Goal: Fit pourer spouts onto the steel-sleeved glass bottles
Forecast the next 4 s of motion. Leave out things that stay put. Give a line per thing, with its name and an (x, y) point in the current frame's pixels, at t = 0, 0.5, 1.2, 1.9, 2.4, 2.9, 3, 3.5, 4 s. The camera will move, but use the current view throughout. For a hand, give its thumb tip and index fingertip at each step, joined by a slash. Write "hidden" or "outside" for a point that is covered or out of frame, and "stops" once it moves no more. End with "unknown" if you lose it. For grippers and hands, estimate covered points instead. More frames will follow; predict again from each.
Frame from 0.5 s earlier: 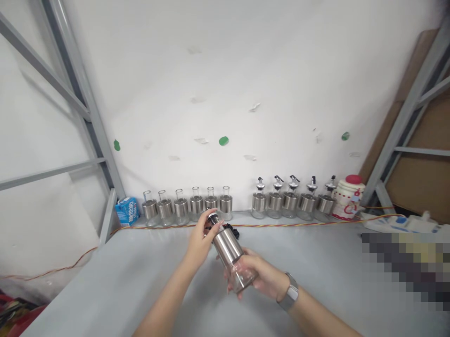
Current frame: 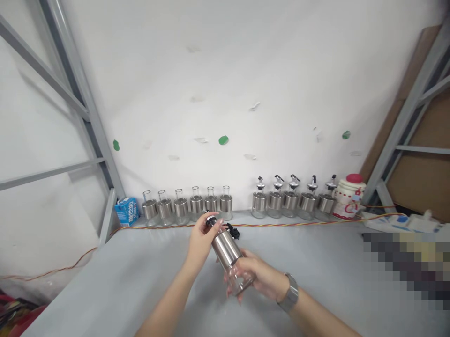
steel-sleeved glass bottle: (229, 256) (228, 258) (235, 242) (229, 261) (229, 262) (228, 262) (226, 261) (223, 258) (237, 239)
black and chrome pourer spout: (211, 220) (209, 224) (216, 209) (205, 223) (205, 223) (206, 223) (204, 223) (203, 221) (212, 214)
left hand: (221, 222)/(218, 214) (218, 224)/(216, 220) (192, 220)/(185, 206) (208, 217)/(220, 216) (210, 219)/(212, 233) (209, 219)/(212, 230) (208, 216)/(215, 228) (202, 214)/(214, 220) (222, 225)/(223, 209)
right hand: (236, 271)/(225, 258) (235, 270)/(230, 265) (237, 260)/(232, 229) (232, 288)/(223, 257) (231, 289)/(224, 261) (233, 286)/(222, 262) (236, 281)/(222, 262) (224, 286)/(220, 251) (238, 254)/(236, 227)

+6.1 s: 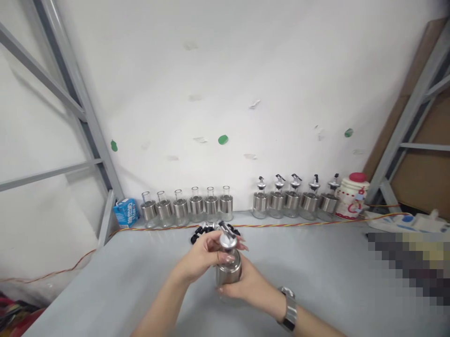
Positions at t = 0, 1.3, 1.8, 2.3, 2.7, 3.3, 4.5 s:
steel-sleeved glass bottle: (229, 270) (230, 277) (231, 275) (229, 261) (232, 268) (232, 272) (221, 249)
black and chrome pourer spout: (227, 239) (230, 239) (232, 238) (229, 228) (232, 232) (230, 234) (220, 220)
left hand: (236, 255)/(240, 237) (236, 246)/(241, 235) (236, 248)/(241, 236) (238, 249)/(237, 231) (240, 252)/(240, 231) (241, 234)/(240, 231) (227, 232)/(223, 223)
right hand: (219, 288)/(219, 245) (222, 253)/(211, 239) (226, 257)/(218, 248) (241, 229)/(227, 221) (230, 237)/(220, 230) (228, 235)/(218, 233) (242, 223)/(233, 210)

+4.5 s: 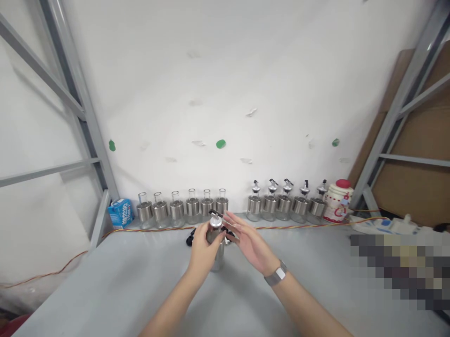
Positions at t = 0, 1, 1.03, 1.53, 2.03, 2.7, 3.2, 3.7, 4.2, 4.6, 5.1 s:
steel-sleeved glass bottle: (217, 250) (230, 264) (230, 264) (225, 267) (226, 260) (224, 248) (236, 276) (236, 295) (218, 269) (220, 256) (211, 242)
black and chrome pourer spout: (216, 221) (231, 230) (231, 230) (226, 233) (226, 228) (225, 222) (211, 226) (199, 254) (186, 247) (190, 229) (180, 226)
left hand: (223, 233)/(219, 224) (241, 256)/(239, 231) (242, 253)/(239, 230) (234, 234)/(234, 230) (239, 252)/(230, 230) (233, 245)/(218, 220) (214, 224)/(225, 226) (202, 221)/(209, 220) (188, 218)/(187, 223) (194, 213)/(205, 209) (181, 210)/(193, 206)
right hand: (237, 224)/(229, 212) (229, 237)/(220, 226) (229, 236)/(219, 226) (225, 235)/(217, 227) (232, 230)/(224, 216) unknown

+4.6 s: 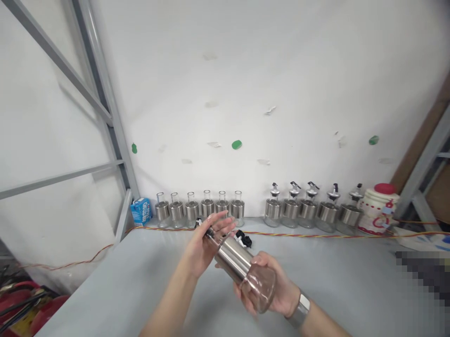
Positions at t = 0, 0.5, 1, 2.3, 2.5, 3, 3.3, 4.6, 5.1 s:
steel-sleeved glass bottle: (238, 261) (227, 246) (237, 248) (249, 247) (249, 242) (241, 250) (227, 245) (242, 279) (248, 287)
black and chrome pourer spout: (206, 230) (197, 227) (201, 231) (215, 237) (222, 218) (220, 210) (211, 203) (267, 253) (296, 228)
left hand: (210, 215)/(221, 211) (197, 211)/(208, 207) (208, 217)/(219, 211) (220, 222)/(227, 213) (241, 238)/(236, 216) (239, 235)/(233, 217) (226, 225)/(223, 211) (259, 296)/(260, 279) (266, 279)/(261, 261)
right hand: (252, 258)/(228, 272) (243, 249)/(239, 236) (249, 238)/(240, 252) (261, 234)/(258, 240) (256, 236)/(251, 244) (245, 243)/(231, 264) (237, 253)/(225, 256) (264, 234)/(280, 257) (289, 214)/(302, 235)

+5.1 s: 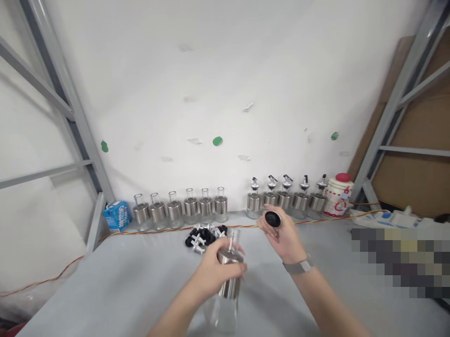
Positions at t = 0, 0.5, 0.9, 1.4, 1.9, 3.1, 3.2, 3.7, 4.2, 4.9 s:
steel-sleeved glass bottle: (228, 281) (216, 244) (214, 235) stops
black and chrome pourer spout: (272, 219) (253, 222) (258, 237) (233, 251) (226, 247) (226, 238) (226, 238) (225, 245) (229, 238) (228, 239)
left hand: (246, 270)/(242, 253) (229, 239)/(219, 229) (223, 252)/(227, 253) (226, 251)/(233, 258) (220, 244)/(221, 250) (219, 247)/(223, 243) (220, 246)/(223, 244) (220, 242)/(224, 252) (209, 239)/(214, 247) (228, 248)/(224, 234)
right hand: (266, 206)/(277, 225) (250, 215)/(261, 235) (243, 226)/(257, 244) (231, 231)/(228, 242) (231, 239)/(225, 240) (235, 235)/(230, 238) (233, 237)/(229, 243) (231, 239)/(229, 254) (233, 231)/(236, 253) (230, 227)/(232, 254)

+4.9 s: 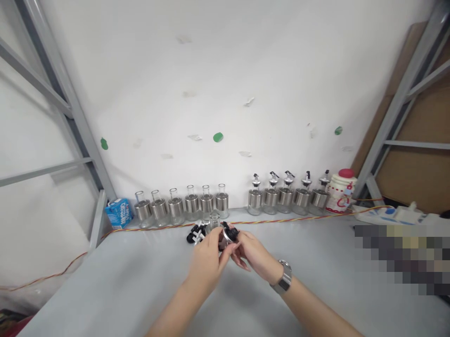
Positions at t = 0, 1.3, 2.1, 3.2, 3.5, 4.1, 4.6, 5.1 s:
steel-sleeved glass bottle: (215, 229) (215, 229) (215, 229) (228, 252) (229, 254) (225, 252) (219, 257) (218, 263)
black and chrome pourer spout: (229, 235) (218, 229) (237, 218) (227, 226) (228, 229) (226, 219) (219, 222) (216, 230)
left hand: (229, 244)/(225, 231) (213, 226)/(225, 236) (219, 228)/(208, 210) (231, 242)/(225, 220) (230, 241)/(227, 224) (225, 234)/(222, 221) (223, 228)/(223, 220) (223, 230)/(225, 225)
right hand: (231, 224)/(233, 250) (228, 255)/(218, 243) (242, 210)/(243, 215) (223, 208)/(236, 218) (222, 211)/(235, 220) (233, 258)/(225, 227) (222, 266)/(214, 229) (212, 272)/(211, 229)

